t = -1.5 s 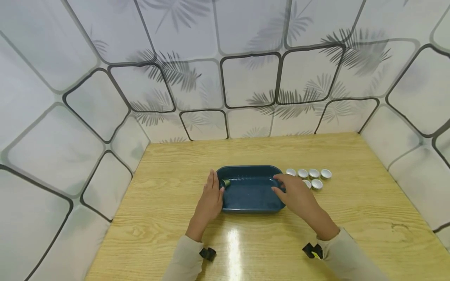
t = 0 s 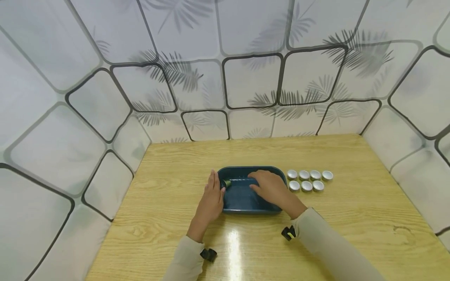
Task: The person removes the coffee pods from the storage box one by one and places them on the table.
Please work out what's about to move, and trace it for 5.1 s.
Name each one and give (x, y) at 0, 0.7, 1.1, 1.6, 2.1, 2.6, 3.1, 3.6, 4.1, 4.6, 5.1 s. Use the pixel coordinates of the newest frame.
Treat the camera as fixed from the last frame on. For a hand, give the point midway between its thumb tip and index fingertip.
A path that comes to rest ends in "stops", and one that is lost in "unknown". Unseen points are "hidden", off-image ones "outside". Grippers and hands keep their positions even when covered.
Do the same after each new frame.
small green and white coffee pod: (227, 183) (227, 183) hidden hidden hidden hidden hidden (233, 187) (240, 185) (245, 186) (253, 186)
right hand: (248, 182) (235, 187) (229, 190) (226, 191) (225, 191) (232, 192) (233, 192) (232, 188) (238, 185) (243, 187) (252, 187)

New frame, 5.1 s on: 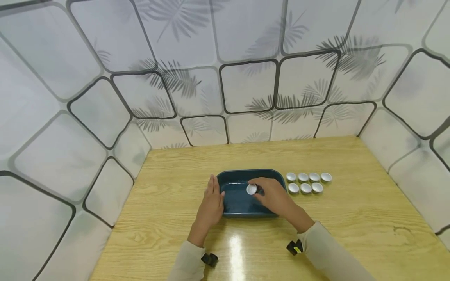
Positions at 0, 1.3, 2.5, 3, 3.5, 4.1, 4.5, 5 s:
small green and white coffee pod: (252, 189) (278, 189) (306, 190) (323, 191) (333, 191) stops
right hand: (251, 190) (276, 189) (304, 190) (320, 191) (330, 191) stops

